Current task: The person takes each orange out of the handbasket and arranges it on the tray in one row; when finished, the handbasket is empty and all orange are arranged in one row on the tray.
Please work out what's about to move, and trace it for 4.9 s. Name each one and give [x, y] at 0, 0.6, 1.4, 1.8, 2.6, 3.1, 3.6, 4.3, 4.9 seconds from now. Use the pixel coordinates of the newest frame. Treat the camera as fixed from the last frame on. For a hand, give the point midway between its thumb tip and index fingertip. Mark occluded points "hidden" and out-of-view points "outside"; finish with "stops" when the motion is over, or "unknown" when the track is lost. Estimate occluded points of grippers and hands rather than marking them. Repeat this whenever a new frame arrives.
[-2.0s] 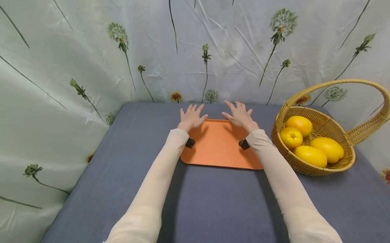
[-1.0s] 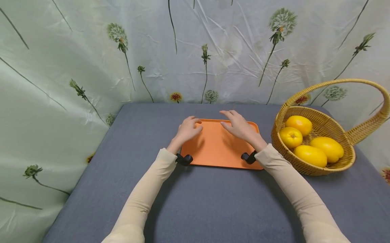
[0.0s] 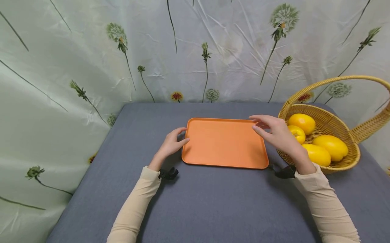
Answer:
yellow oval orange: [297, 134] [297, 134] [297, 134] [297, 134] [292, 136] [292, 137] [294, 134] [301, 130] [309, 126]
right hand: [250, 123] [289, 120] [300, 123] [290, 128] [287, 134] [287, 136] [288, 133] [298, 130] [306, 128]

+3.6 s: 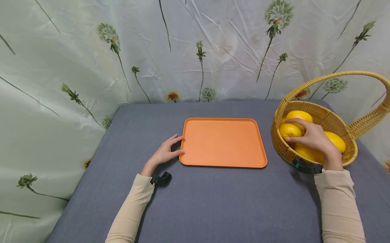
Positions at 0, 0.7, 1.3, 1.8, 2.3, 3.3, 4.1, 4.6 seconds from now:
yellow oval orange: [291, 132] [298, 128] [306, 124] [304, 125] [290, 128] [240, 132] [216, 134] [204, 133]
right hand: [285, 131] [295, 128] [303, 126] [303, 129] [289, 135] [237, 137] [211, 139] [198, 137]

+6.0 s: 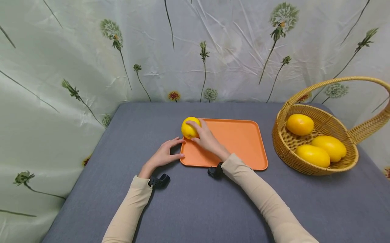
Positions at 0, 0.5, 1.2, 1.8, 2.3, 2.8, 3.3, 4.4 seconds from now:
right hand: [186, 131] [188, 130] [191, 132] [206, 130] [229, 133] [253, 133] [281, 134] [304, 153]

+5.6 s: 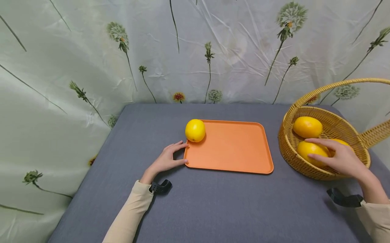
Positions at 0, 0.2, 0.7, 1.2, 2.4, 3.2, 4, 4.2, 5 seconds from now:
yellow oval orange: [313, 153] [312, 149] [312, 143] [310, 140] [286, 136] [258, 133] [239, 130] [234, 131] [222, 130]
right hand: [307, 149] [311, 143] [315, 134] [315, 132] [292, 130] [261, 126] [240, 122] [236, 121] [222, 121]

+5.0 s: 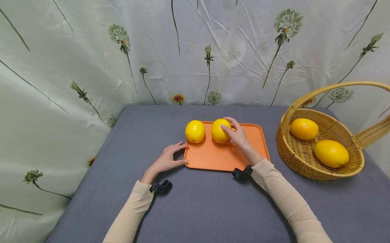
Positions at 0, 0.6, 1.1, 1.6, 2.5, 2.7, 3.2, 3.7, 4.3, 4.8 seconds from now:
right hand: [222, 121] [217, 126] [215, 128] [216, 128] [218, 128] [219, 128] [228, 128] [237, 128] [250, 132] [274, 133]

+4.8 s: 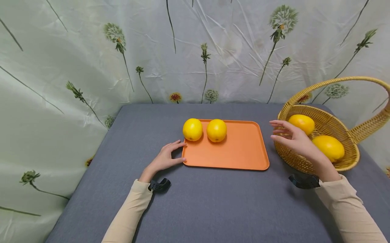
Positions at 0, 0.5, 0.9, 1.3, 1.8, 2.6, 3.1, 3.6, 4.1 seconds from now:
yellow oval orange: [328, 148] [328, 148] [328, 148] [328, 148] [324, 148] [316, 143] [313, 139] [309, 135] [304, 133]
right hand: [271, 129] [295, 127] [312, 129] [318, 134] [316, 146] [312, 136] [313, 131] [313, 130] [310, 127]

